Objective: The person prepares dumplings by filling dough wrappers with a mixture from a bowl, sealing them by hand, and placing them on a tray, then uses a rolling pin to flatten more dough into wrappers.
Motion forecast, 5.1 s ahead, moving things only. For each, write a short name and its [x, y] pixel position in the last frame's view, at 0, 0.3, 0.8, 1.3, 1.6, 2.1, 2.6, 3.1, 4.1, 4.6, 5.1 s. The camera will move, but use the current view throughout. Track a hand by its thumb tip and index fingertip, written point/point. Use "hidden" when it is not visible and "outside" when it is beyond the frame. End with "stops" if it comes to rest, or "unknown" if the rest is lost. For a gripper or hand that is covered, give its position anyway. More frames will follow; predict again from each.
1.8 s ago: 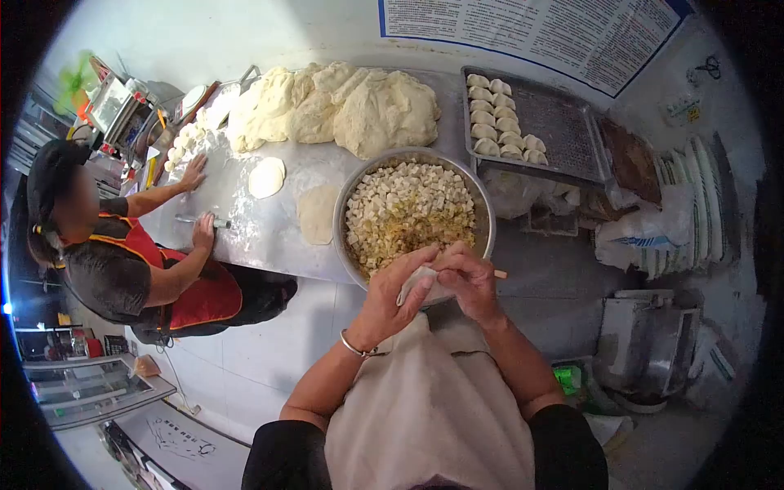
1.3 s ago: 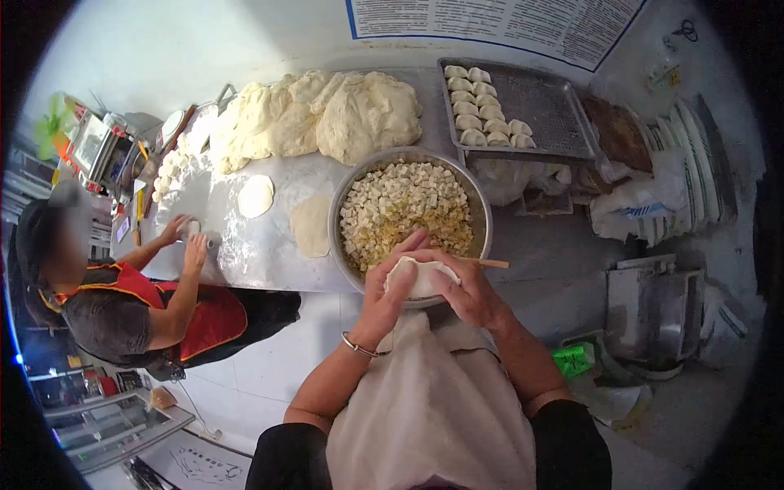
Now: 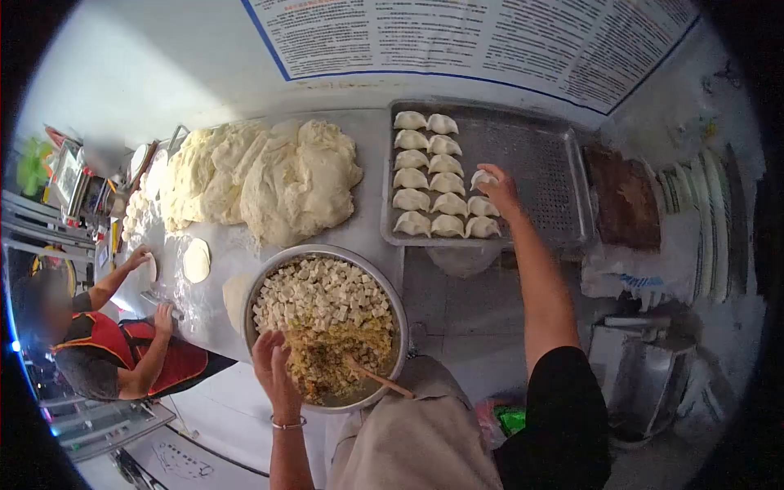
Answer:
wooden spoon: [377, 379] [377, 379] [377, 379] [371, 364] [352, 371] [337, 383] [354, 373] hidden hidden hidden hidden
dumpling dough wrapper: [235, 300] [235, 300] [243, 300] [214, 322] [194, 354] [275, 368] [285, 371] [281, 403] [277, 449] [275, 454] [275, 438]
left hand: [274, 348]/[268, 331] [233, 358]/[230, 348] [237, 310]/[227, 302] [213, 330]/[216, 316] [175, 364]/[186, 344] [252, 360]/[271, 350] [259, 363]/[279, 350] [266, 379]/[289, 373] [288, 459]/[272, 443] [276, 484]/[261, 430] [258, 430]/[279, 419]
right hand: [478, 184]/[478, 167] [473, 190]/[473, 172] [393, 394]/[389, 366] [390, 395]/[390, 384] [356, 389]/[359, 381] [344, 409]/[339, 392] [379, 414]/[360, 397] [288, 429]/[283, 425] [274, 454]/[271, 446] [285, 452]/[279, 439] [276, 457]/[278, 426]

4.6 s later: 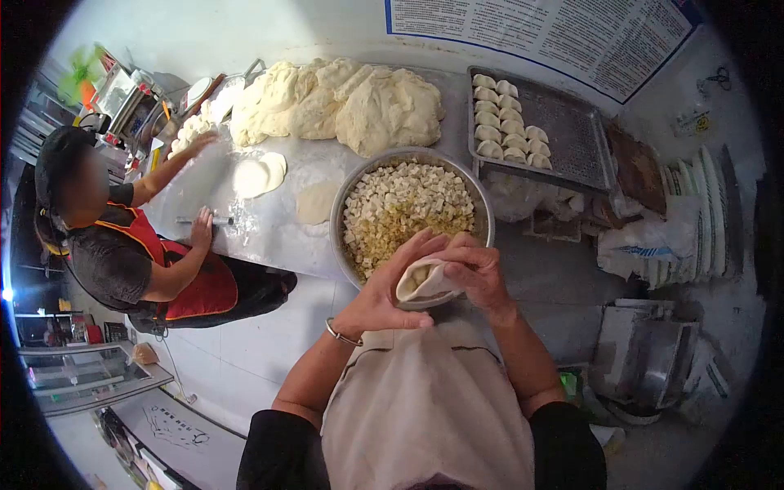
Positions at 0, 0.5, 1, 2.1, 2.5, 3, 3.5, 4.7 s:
wooden spoon: hidden hidden [471, 276] [471, 276] [471, 276] [448, 261] [467, 240] [437, 270]
dumpling dough wrapper: [425, 282] [415, 275] [426, 265] [529, 120] stops
dumpling dough wrapper: [316, 202] [316, 202] [316, 202] [316, 202] [316, 202] [328, 199] [320, 202] [406, 253]
left hand: [436, 311]/[433, 231] [403, 259]/[422, 251] [419, 245]/[428, 244] [365, 210]/[347, 205] [304, 220]/[297, 215] [323, 196]/[315, 184] [316, 195]/[320, 192] [381, 240]/[405, 230]
right hand: [444, 271]/[435, 259] [433, 278]/[436, 241] [433, 253]/[431, 246] [527, 120]/[527, 110] [526, 139]/[525, 131] [479, 274]/[476, 253] [493, 257]/[493, 252] [463, 294]/[453, 276]

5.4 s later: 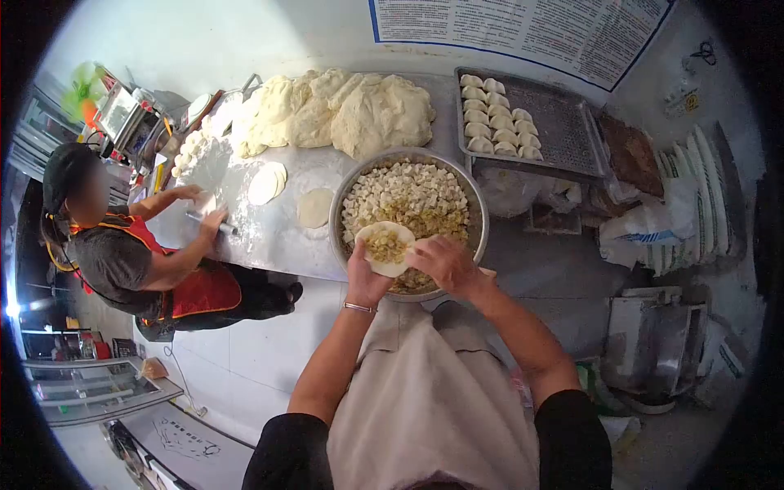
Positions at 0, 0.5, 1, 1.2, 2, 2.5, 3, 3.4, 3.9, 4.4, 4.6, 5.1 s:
dumpling dough wrapper: [386, 247] [396, 257] [401, 257] [406, 259] [416, 273] [409, 273] [409, 255] [446, 228] [502, 162] [516, 99] stops
left hand: [360, 236]/[382, 225] [414, 270]/[412, 238] [412, 271]/[407, 241] [417, 276]/[413, 243] [429, 294]/[423, 233] [421, 277]/[427, 240] [399, 239]/[424, 236] [444, 212]/[452, 211] [493, 161]/[474, 137] [385, 193]/[367, 189] [345, 203]/[326, 203] [313, 207]/[303, 197]
right hand: [422, 268]/[415, 263] [407, 265]/[410, 254] [424, 265]/[428, 247] [428, 266]/[430, 247] [424, 273]/[420, 255] [424, 263]/[420, 261] [428, 250]/[417, 244] [450, 223]/[453, 224] [505, 163]/[493, 159] [512, 103]/[513, 96] [515, 106]/[515, 95] [502, 246]/[495, 229]

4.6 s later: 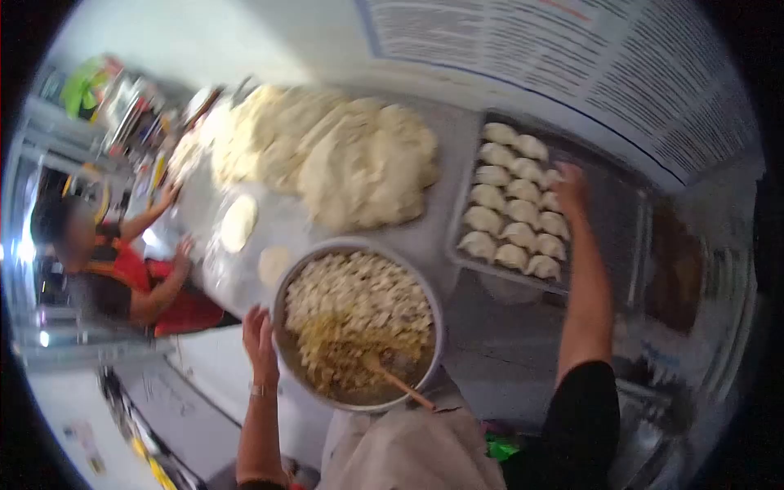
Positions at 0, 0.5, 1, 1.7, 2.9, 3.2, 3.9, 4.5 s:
wooden spoon: [398, 382] [398, 382] [380, 377] [363, 371] [354, 400] [355, 389] [351, 429] [346, 471]
dumpling dough wrapper: [274, 265] [280, 266] [272, 271] [257, 342] [306, 355] [303, 362] [286, 401] [278, 422]
left hand: [267, 320]/[256, 305] [274, 264]/[265, 252] [261, 271]/[261, 266] [248, 339]/[260, 328] [282, 341]/[305, 331] [282, 345]/[305, 339] [300, 415]/[312, 396] [277, 429]/[284, 410]
right hand: [554, 183]/[560, 164] [432, 409]/[437, 382] [386, 402]/[390, 396] [365, 390]/[369, 379] [378, 432]/[363, 416] [367, 405]/[361, 392] [295, 414]/[298, 409] [297, 431]/[298, 420]

